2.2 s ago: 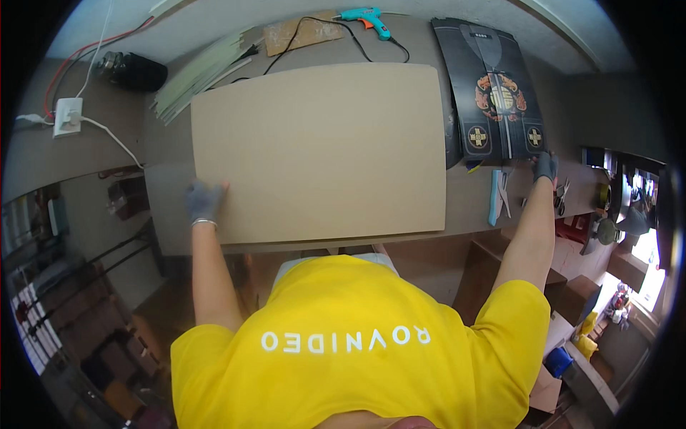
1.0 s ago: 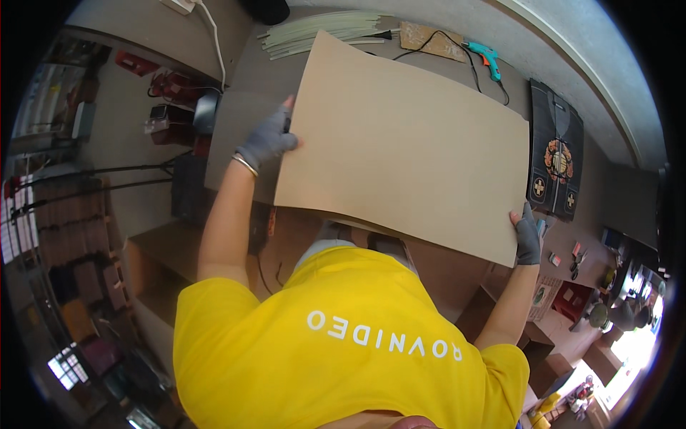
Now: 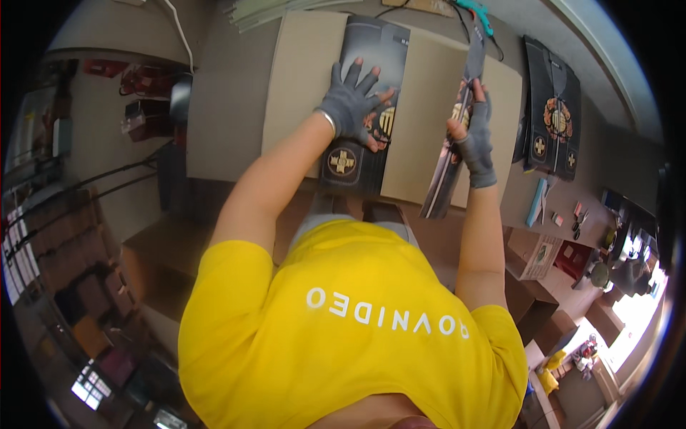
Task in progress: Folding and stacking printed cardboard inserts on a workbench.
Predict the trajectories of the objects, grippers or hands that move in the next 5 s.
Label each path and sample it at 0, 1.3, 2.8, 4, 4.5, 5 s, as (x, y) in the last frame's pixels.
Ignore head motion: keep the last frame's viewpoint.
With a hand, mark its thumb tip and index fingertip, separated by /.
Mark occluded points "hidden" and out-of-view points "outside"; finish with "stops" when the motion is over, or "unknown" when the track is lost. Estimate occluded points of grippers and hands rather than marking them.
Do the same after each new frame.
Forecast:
right hand: (446, 119)/(478, 82) (398, 114)/(412, 82) (395, 125)/(403, 90) (409, 187)/(416, 148) (399, 91)/(401, 70) (398, 97)/(400, 75)

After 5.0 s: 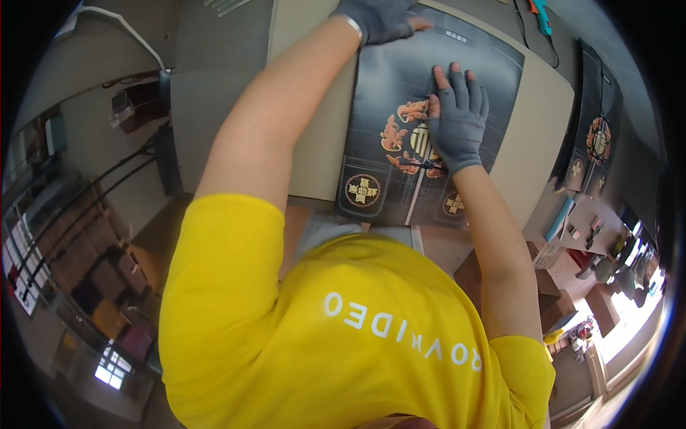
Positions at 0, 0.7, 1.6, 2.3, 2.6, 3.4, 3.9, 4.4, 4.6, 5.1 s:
black jacket-print cardboard sheet with brown back: (427, 118) (429, 116) (431, 121) (437, 122) (437, 118) (437, 118) (444, 108) (451, 121) (451, 110) (443, 122)
left hand: (425, 27)/outside (387, 210)/(393, 171) (387, 202)/(387, 164) (388, 208)/(386, 169) (399, 211)/(401, 165) (401, 202)/(411, 167) (408, 210)/(412, 174) (420, 216)/(421, 175) (423, 214)/(426, 173) (419, 193)/(428, 168)
right hand: (432, 96)/(437, 69) (433, 84)/(440, 63) (434, 155)/(448, 146) (419, 132)/(421, 140) (413, 143)/(421, 151) (412, 148)/(425, 151) (299, 115)/(282, 81) (328, 23)/outside (322, 168)/(284, 145) (299, 228)/(265, 204)

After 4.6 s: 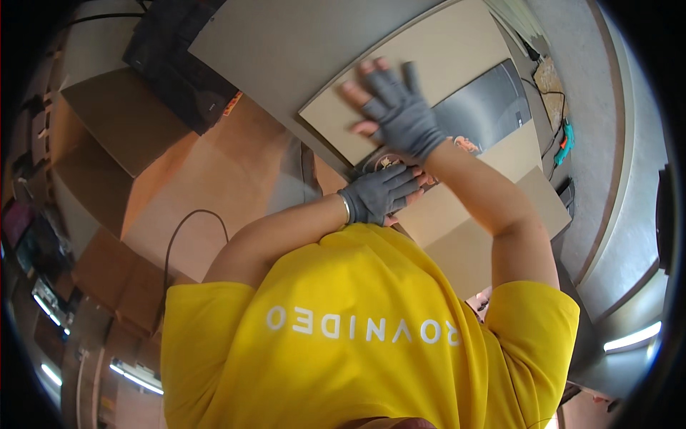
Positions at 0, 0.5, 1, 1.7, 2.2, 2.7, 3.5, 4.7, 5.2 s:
black jacket-print cardboard sheet with brown back: (472, 161) (472, 176) (476, 186) (471, 177) (467, 172) (466, 174) (467, 177) (477, 191) (495, 199)
left hand: (395, 221)/(421, 190) (405, 202)/(431, 189) (428, 150)/(464, 116) (435, 171)/(480, 141) (434, 172)/(478, 143) (435, 168)/(479, 141) (435, 166)/(478, 136) (386, 161)/(378, 164) (405, 154)/(391, 157)
right hand: (355, 130)/(343, 85) (319, 174)/(321, 128) (505, 262)/(510, 236) (432, 183)/(467, 166) (500, 146)/(527, 152) (479, 168)/(509, 163) (427, 185)/(464, 192) (431, 236)/(427, 233) (442, 241)/(436, 234)

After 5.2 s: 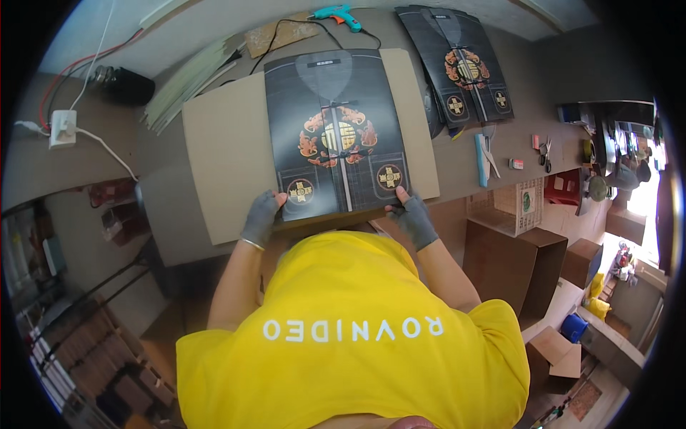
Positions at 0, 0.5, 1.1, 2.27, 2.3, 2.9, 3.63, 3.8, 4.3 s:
black jacket-print cardboard sheet with brown back: (336, 129) (431, 86) (469, 63) stops
black jacket-print cardboard sheet with brown back: (228, 156) (228, 156) (311, 138) (300, 148) (304, 147) (285, 155) (289, 154) (283, 154) (288, 149)
left hand: (283, 191)/(284, 201) (346, 204)/(347, 196) (228, 212)/(199, 202) (287, 156)/(286, 138) (292, 157)/(292, 139) (292, 195)/(290, 133) (289, 194)/(289, 134) (289, 198)/(288, 136) (297, 192)/(277, 128)
right hand: (399, 187)/(393, 188) (451, 152)/(445, 159) (424, 155)/(440, 136) (442, 132)/(434, 116) (443, 130)/(433, 115) (383, 101)/(377, 74) (377, 108)/(384, 79) (370, 112)/(366, 80) (305, 146)/(300, 119)

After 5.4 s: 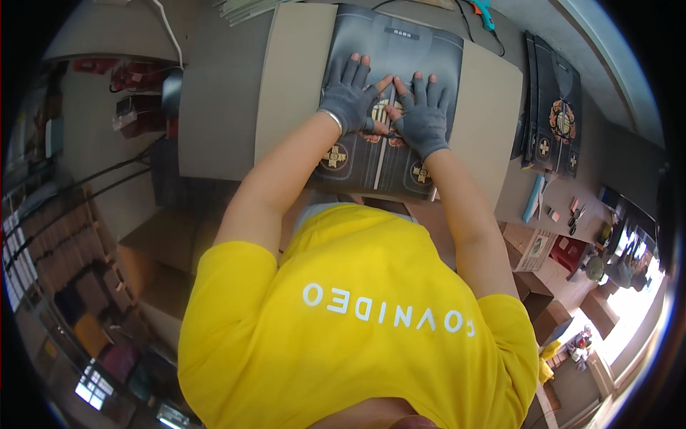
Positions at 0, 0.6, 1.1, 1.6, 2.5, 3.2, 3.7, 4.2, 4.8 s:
left hand: (384, 129)/(389, 76) (386, 129)/(388, 72) (379, 125)/(385, 80) (380, 125)/(385, 76) (380, 41)/(376, 4) (373, 193)/(368, 142) (372, 189)/(363, 133) (371, 190)/(361, 134) unknown
right hand: (388, 107)/(397, 78) (392, 104)/(399, 76) (441, 22)/(462, 2) (393, 206)/(394, 172) (387, 98)/(393, 71) (390, 88)/(392, 67) (379, 102)/(380, 88) (407, 151)/(409, 140) (379, 140)/(388, 143)

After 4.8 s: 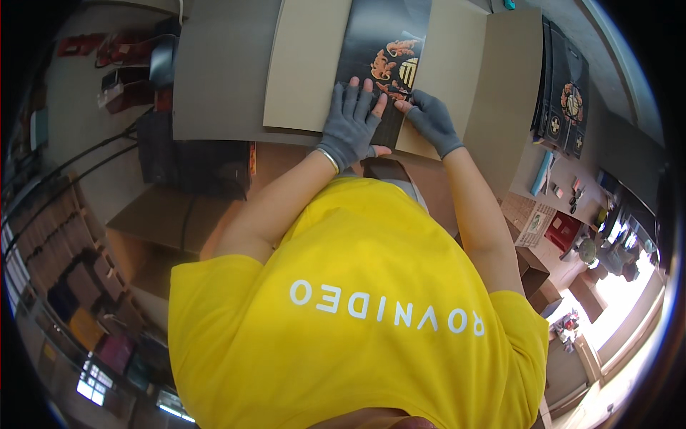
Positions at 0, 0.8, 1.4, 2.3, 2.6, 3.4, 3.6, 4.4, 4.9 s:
right hand: (397, 102)/(406, 106) (341, 63)/(356, 36) outside (555, 95)/(570, 88) (432, 86)/(444, 56) (452, 20)/(474, 5) outside (429, 171)/(461, 141) (438, 165)/(458, 133)

